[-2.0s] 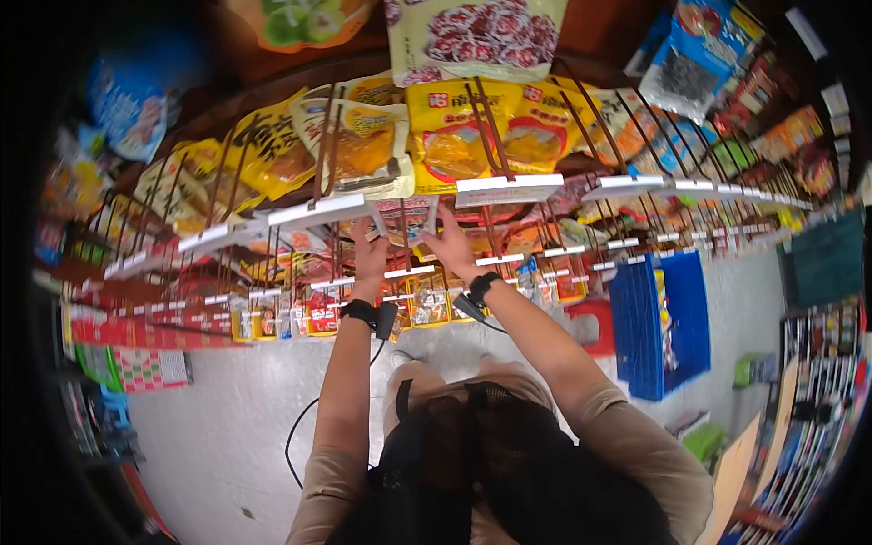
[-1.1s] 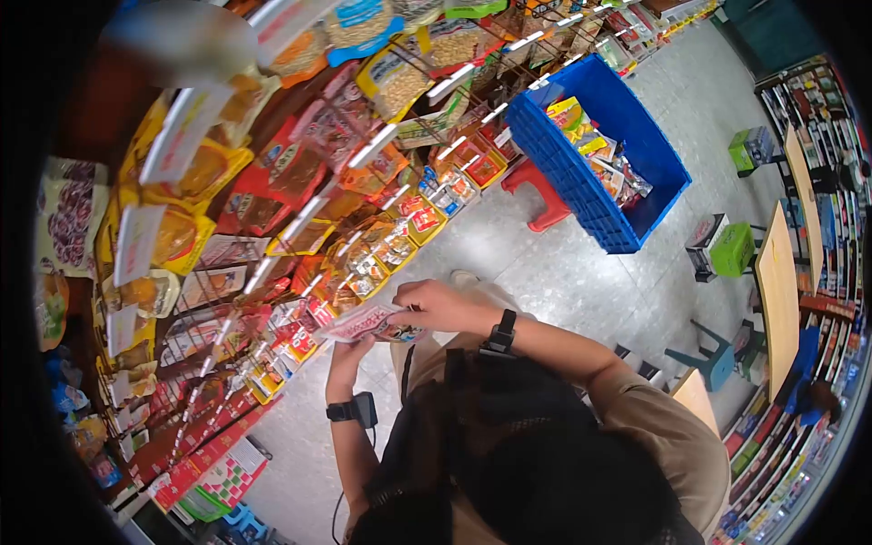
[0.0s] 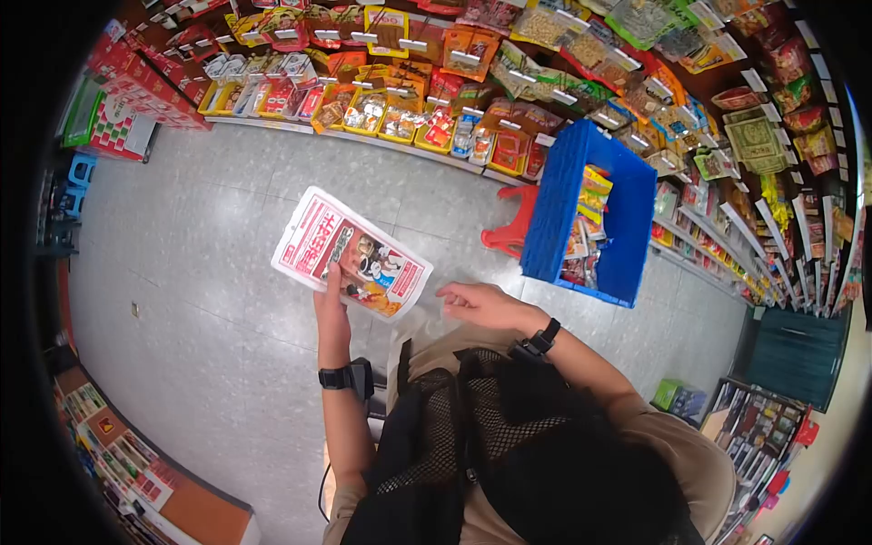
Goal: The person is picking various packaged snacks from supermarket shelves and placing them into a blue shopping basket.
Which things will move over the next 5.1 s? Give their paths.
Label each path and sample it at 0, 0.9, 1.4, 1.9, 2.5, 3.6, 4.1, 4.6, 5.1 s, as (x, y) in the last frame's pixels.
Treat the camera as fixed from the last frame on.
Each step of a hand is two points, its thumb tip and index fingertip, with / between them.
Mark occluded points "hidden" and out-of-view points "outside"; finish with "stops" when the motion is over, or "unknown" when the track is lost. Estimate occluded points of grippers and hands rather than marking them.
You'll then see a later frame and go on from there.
pink and white cartoon snack packet: (353, 255) (591, 252) (594, 208) stops
left hand: (329, 269)/(337, 258) (633, 263)/(627, 262) (592, 251)/(582, 250) (577, 295)/(569, 296) (593, 417)/(589, 419) (698, 290)/(696, 291) (756, 257)/(756, 253) (761, 248)/(756, 246) (765, 261)/(765, 262)
right hand: (448, 316)/(442, 295) (645, 278)/(636, 282) (623, 253)/(618, 253) (634, 273)/(627, 277) (669, 338)/(668, 336) (720, 314)/(717, 314) (753, 286)/(751, 284) (770, 265)/(770, 255) (769, 270)/(768, 263)

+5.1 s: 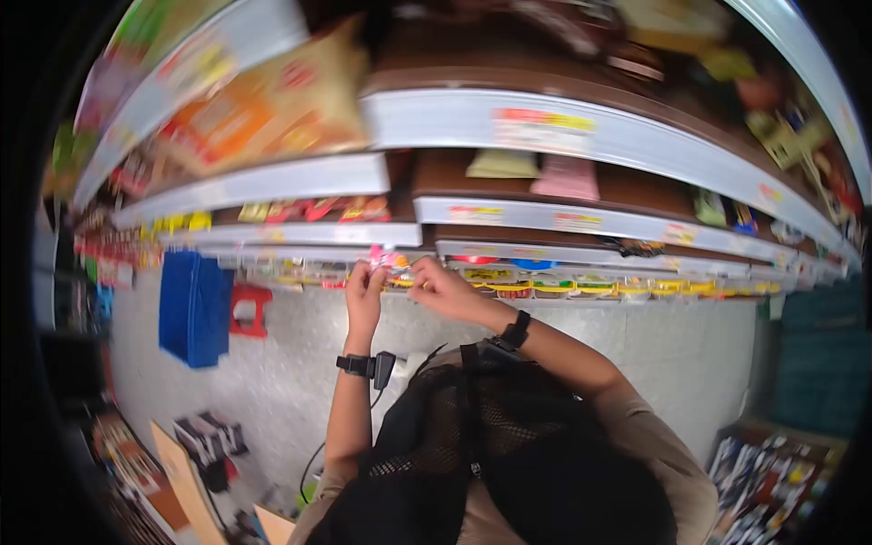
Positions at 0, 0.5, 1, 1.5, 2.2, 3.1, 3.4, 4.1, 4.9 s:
pink spouted jelly pouch: (388, 262) (285, 342) (233, 368) (180, 357) (173, 398) (172, 346) (175, 329) hidden hidden
left hand: (381, 272)/(381, 276) (257, 355)/(259, 355) (202, 365)/(209, 361) (160, 357)/(163, 352) (158, 404)/(161, 401) (161, 351)/(166, 352) (161, 358)/(164, 359) (160, 398)/(162, 398) (134, 360)/(137, 361)
right hand: (411, 295)/(413, 272) (274, 350)/(278, 346) (211, 357)/(219, 361) (170, 358)/(177, 353) (159, 391)/(164, 391) (164, 345)/(166, 349) (178, 341)/(181, 341) (155, 312)/(157, 311) (155, 299)/(157, 300)

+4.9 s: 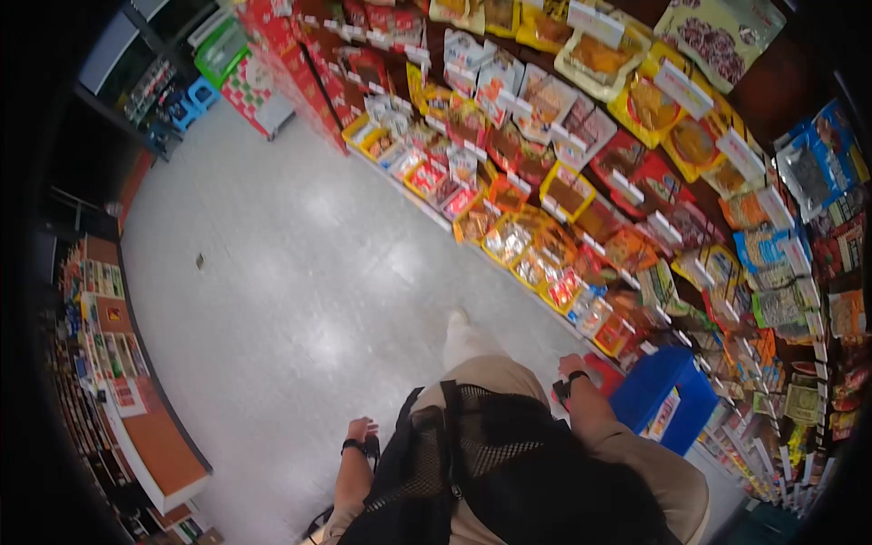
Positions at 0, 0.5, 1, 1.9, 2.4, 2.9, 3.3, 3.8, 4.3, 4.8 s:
white and red snack packet: (463, 61) (463, 61) (483, 102) (440, 163) (400, 264) (431, 383) (448, 468) (594, 439) (625, 460) (628, 411)
left hand: (368, 416)/(371, 416) (385, 213)/(390, 215) (457, 79)/(467, 71) (428, 134)/(440, 133) (391, 255)/(403, 243) (421, 416)/(432, 406) (435, 501)/(443, 491) (597, 501)/(601, 488) (640, 478)/(634, 475) (604, 485)/(602, 480)
right hand: (557, 363)/(560, 367) (492, 203)/(489, 203) (486, 96)/(496, 84) (462, 132)/(458, 127) (460, 301)/(467, 280) (490, 434)/(490, 426) (505, 516)/(501, 508) (625, 503)/(621, 497) (654, 485)/(652, 481) (642, 480)/(639, 478)

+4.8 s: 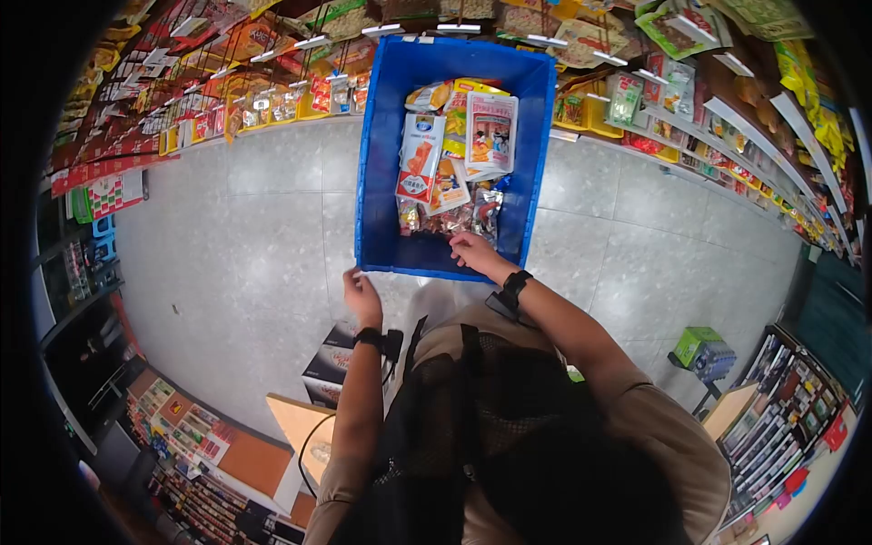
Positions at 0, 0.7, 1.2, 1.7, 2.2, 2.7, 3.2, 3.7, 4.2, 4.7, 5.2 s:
white potato fries snack bag: hidden hidden hidden hidden hidden hidden hidden (834, 235) (836, 236) (827, 264) (788, 349)
left hand: (364, 277)/(360, 271) (472, 344)/(475, 340) (531, 404)/(534, 400) (644, 354)/(641, 349) (673, 356)/(670, 351) (723, 334)/(721, 333) (754, 295)/(751, 295) (834, 237)/(833, 230) (835, 240)/(836, 230) (826, 276)/(825, 269) (790, 352)/(782, 346)
right hand: (454, 247)/(452, 245) (578, 302)/(579, 298) (684, 280)/(685, 284) (713, 247)/(710, 252) (738, 281)/(734, 281) (777, 270)/(774, 270) (801, 247)/(798, 247) (834, 237)/(835, 233) (832, 249)/(837, 239) (824, 273)/(827, 261) (795, 351)/(794, 337)

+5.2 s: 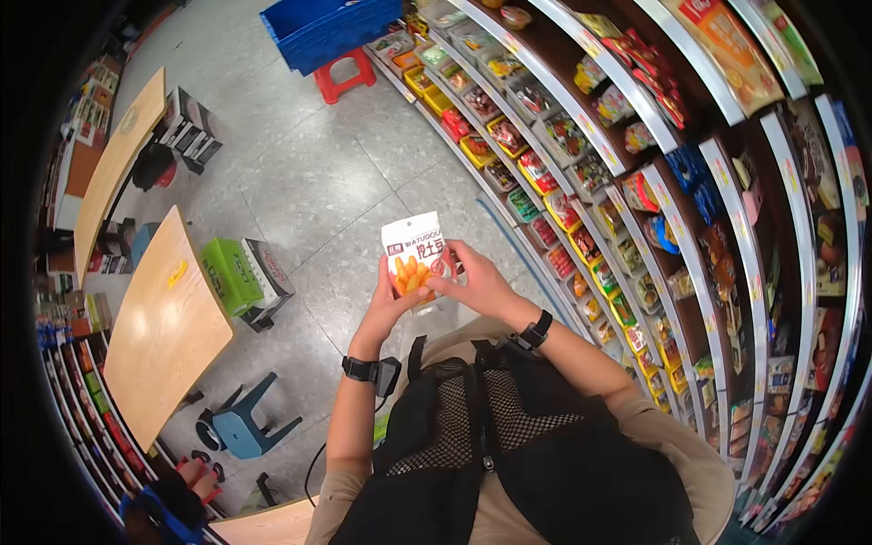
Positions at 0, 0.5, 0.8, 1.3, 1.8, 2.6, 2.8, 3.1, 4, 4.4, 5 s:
white potato fries snack bag: (416, 256) (324, 225) (275, 166) (226, 150) (193, 109) (266, 37) (283, 36) (303, 44) stops
left hand: (424, 287)/(406, 248) (300, 217)/(297, 202) (252, 137)/(252, 134) (200, 121)/(211, 121) (160, 84)/(171, 84) (245, 13)/(250, 13) (267, 12)/(272, 15) (275, 15)/(276, 20) (190, 50)/(191, 54) (213, 28)/(215, 32) outside
right hand: (435, 285)/(445, 246) (316, 214)/(321, 179) (268, 122)/(275, 105) (208, 106)/(213, 92) (166, 83)/(180, 73) (251, 10)/(258, 18) (272, 6)/(276, 15) (291, 21)/(296, 26) outside outside outside

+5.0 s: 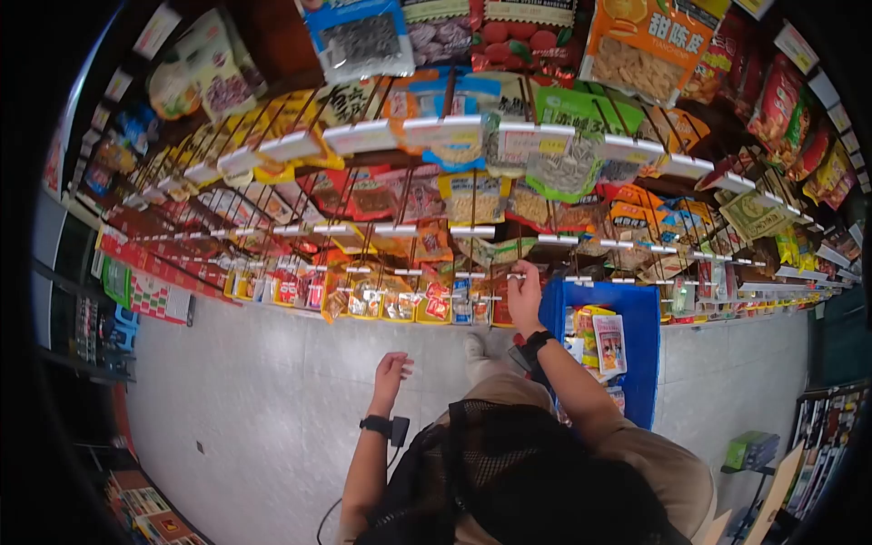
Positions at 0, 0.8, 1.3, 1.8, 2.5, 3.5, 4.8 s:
yellow bag of peanuts: (473, 200) (472, 224) (469, 287) (479, 433) (592, 441) (594, 403) (594, 403)
left hand: (401, 357)/(406, 356) (455, 236)/(450, 229) (450, 299)/(446, 301) (457, 465)/(463, 457) (598, 455)/(596, 455) (587, 459)/(586, 458) (704, 463)/(700, 459)
right hand: (515, 278)/(520, 266) (493, 223)/(499, 220) (497, 294)/(495, 288) (510, 457)/(502, 451) (610, 459)/(613, 445) (631, 426)/(627, 426) (757, 365)/(754, 366)

